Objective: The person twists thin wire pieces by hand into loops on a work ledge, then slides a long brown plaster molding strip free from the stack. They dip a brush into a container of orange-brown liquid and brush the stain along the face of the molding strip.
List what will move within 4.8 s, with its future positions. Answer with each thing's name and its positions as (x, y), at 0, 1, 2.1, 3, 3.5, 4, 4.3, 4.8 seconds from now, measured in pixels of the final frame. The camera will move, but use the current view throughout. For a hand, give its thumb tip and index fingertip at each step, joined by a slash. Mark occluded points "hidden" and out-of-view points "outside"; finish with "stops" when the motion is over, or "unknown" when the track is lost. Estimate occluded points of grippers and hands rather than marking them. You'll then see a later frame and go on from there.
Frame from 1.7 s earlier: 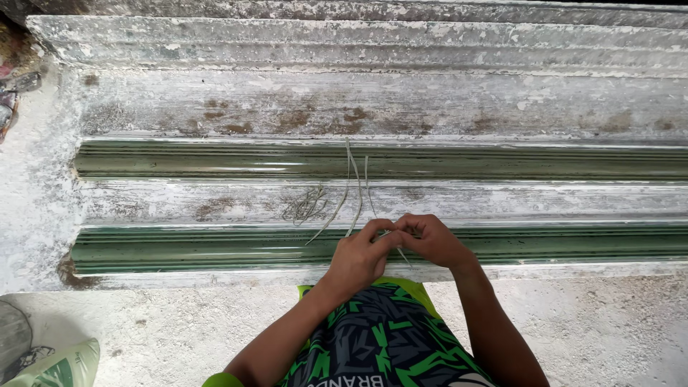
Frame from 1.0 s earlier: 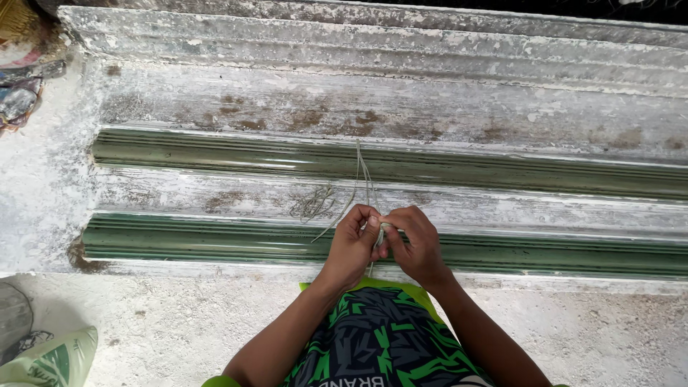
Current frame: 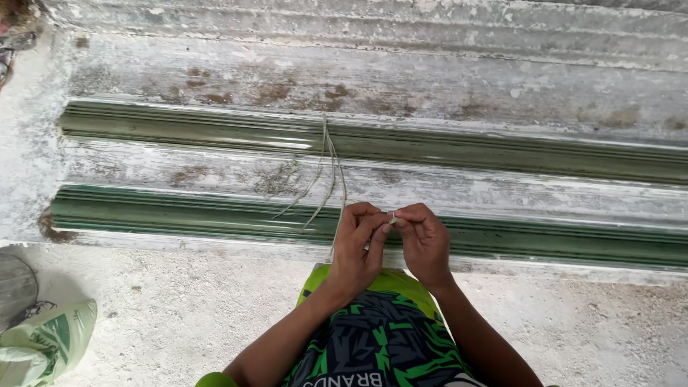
thin pale green wire piece: (392, 219) (394, 224) (398, 225) (405, 245) (386, 231) (408, 256) (378, 242) (411, 253)
left hand: (384, 226)/(389, 218) (392, 230)/(393, 227) (403, 231)/(403, 219) (388, 245)/(376, 263) (377, 232)/(383, 223) (403, 283)/(420, 284) (360, 220)/(371, 212) (397, 271)/(412, 277)
right hand: (399, 222)/(396, 217) (398, 227)/(399, 223) (415, 225)/(415, 221) (426, 241)/(425, 257) (405, 233)/(395, 231) (424, 229)/(416, 226) (401, 270)/(403, 267) (434, 227)/(433, 229)

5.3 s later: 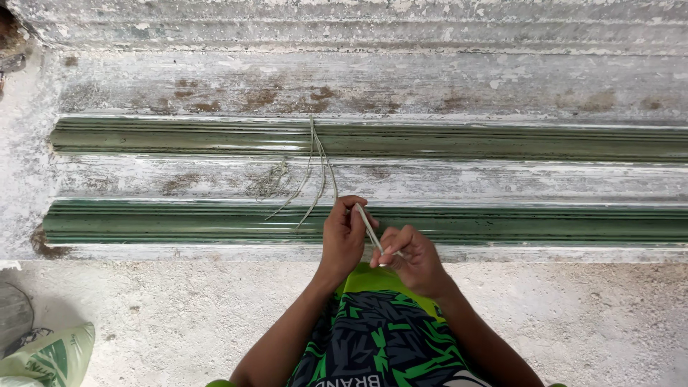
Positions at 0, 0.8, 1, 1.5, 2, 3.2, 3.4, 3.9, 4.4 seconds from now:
thin pale green wire piece: (370, 230) (391, 231) (390, 237) (374, 229) (372, 230) (383, 240) (375, 232) (343, 235) (381, 238)
left hand: (360, 208)/(366, 203) (363, 235)/(382, 250) (384, 257)/(397, 263) (360, 220)/(358, 223) (334, 222)/(343, 232) (370, 246)/(360, 246) (365, 235)/(351, 239) (329, 198)/(322, 194) (358, 254)/(369, 263)
right hand: (385, 259)/(393, 256) (422, 225)/(421, 226) (414, 228)/(413, 228) (387, 254)/(394, 251) (398, 238)/(403, 237) (396, 236)/(400, 233) (390, 234)/(396, 232) (358, 256)/(365, 253) (400, 227)/(400, 229)

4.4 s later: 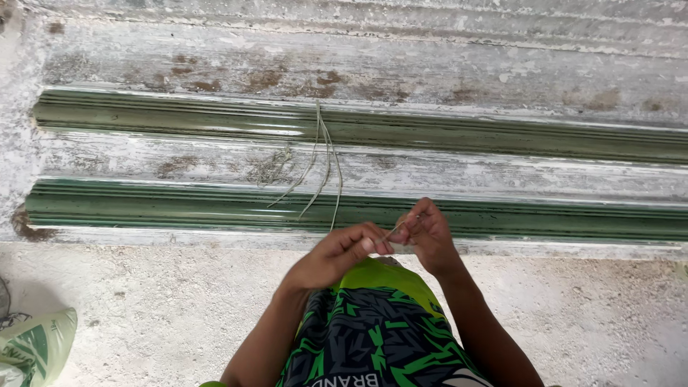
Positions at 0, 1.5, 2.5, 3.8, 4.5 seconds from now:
thin pale green wire piece: (396, 229) (381, 160) stops
thin pale green wire piece: (328, 168) (328, 168) (325, 164) (372, 217) (349, 198)
left hand: (374, 244)/(384, 253) (372, 187)/(372, 182) (326, 193)/(325, 186) (349, 203)/(365, 204) (353, 200)/(360, 209)
right hand: (412, 218)/(411, 220) (446, 202)/(441, 198) (415, 208)/(409, 206) (401, 185)/(390, 195) (374, 176)/(352, 177)

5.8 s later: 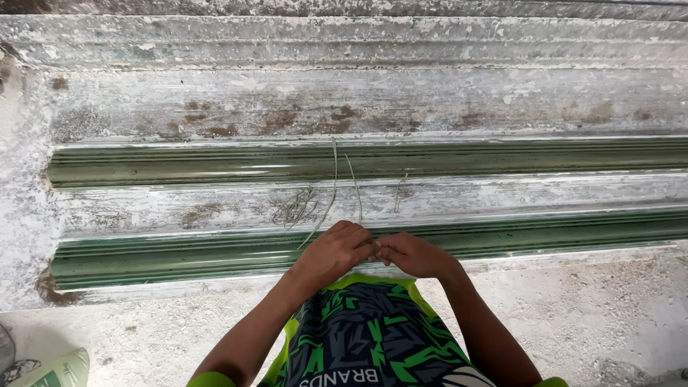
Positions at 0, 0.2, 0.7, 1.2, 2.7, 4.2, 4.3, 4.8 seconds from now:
thin pale green wire piece: (378, 249) (377, 241) (373, 191) (388, 204) (385, 226) (397, 222) (395, 221) (388, 217)
left hand: (366, 255)/(375, 246) (357, 238)/(360, 232) (354, 210)/(362, 211) (373, 224)/(371, 225) (378, 231)/(381, 228) (390, 224)/(395, 222) (388, 221)/(393, 220) (384, 213)/(386, 214)
right hand: (378, 252)/(377, 261) (392, 240)/(380, 242) (384, 215)/(363, 205) (382, 212)/(368, 211) (387, 226)/(389, 228) (400, 213)/(398, 209) (399, 214)/(399, 207) (392, 218)/(391, 210)

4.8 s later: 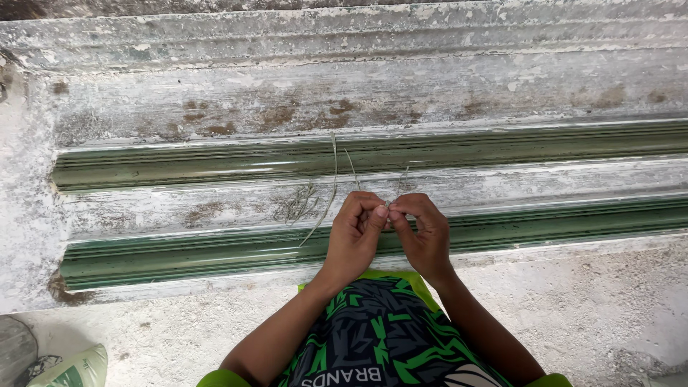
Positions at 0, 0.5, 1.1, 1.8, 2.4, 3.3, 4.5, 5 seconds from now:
thin pale green wire piece: (388, 214) (386, 220) (386, 215) (388, 211) (393, 217) (371, 214) (379, 207) (393, 211)
left hand: (383, 211)/(386, 212) (390, 221)/(391, 214) (388, 221)/(387, 209) (373, 205)/(377, 217) (378, 219)/(378, 230) (364, 195)/(374, 187) (357, 199)/(369, 199) (383, 215)/(388, 216)
right hand: (392, 215)/(391, 207) (405, 211)/(400, 204) (415, 203)/(408, 198) (397, 218)/(390, 220) (412, 215)/(409, 224) (396, 238)/(401, 238) (410, 211)/(413, 213) (414, 214)/(417, 215)

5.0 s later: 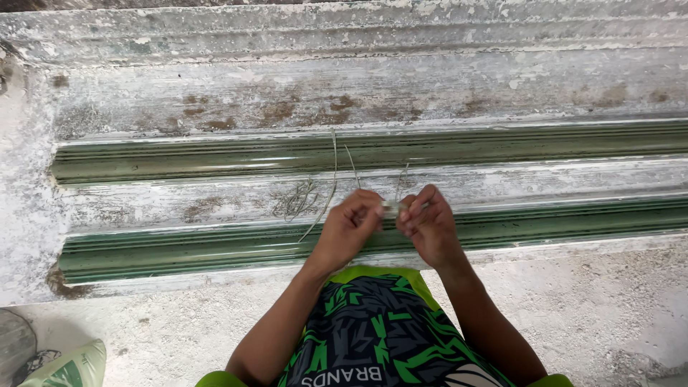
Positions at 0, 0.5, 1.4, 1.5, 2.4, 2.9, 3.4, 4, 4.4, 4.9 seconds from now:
thin pale green wire piece: (390, 209) (401, 225) (389, 201) (407, 204) (413, 215) (415, 198) (400, 188) stops
thin pale green wire piece: (359, 187) (359, 187) (359, 187) (359, 187) (359, 187) (359, 187) (376, 193) (458, 204) (494, 207) (488, 204)
left hand: (379, 213)/(385, 213) (379, 237)/(393, 243) (378, 188)/(375, 184) (388, 196)/(391, 193) (393, 196)/(386, 198) (397, 207)/(397, 207) (367, 197)/(362, 189) (430, 227)/(438, 214) (454, 227)/(467, 220) (448, 204)/(452, 215)
right hand: (411, 211)/(414, 213) (416, 203)/(419, 205) (418, 215)/(421, 217) (429, 212)/(432, 212) (422, 220)/(425, 223) (427, 181)/(425, 183) (447, 186)/(439, 183) (431, 187)/(416, 190) (463, 175)/(450, 183) (455, 183)/(445, 186)

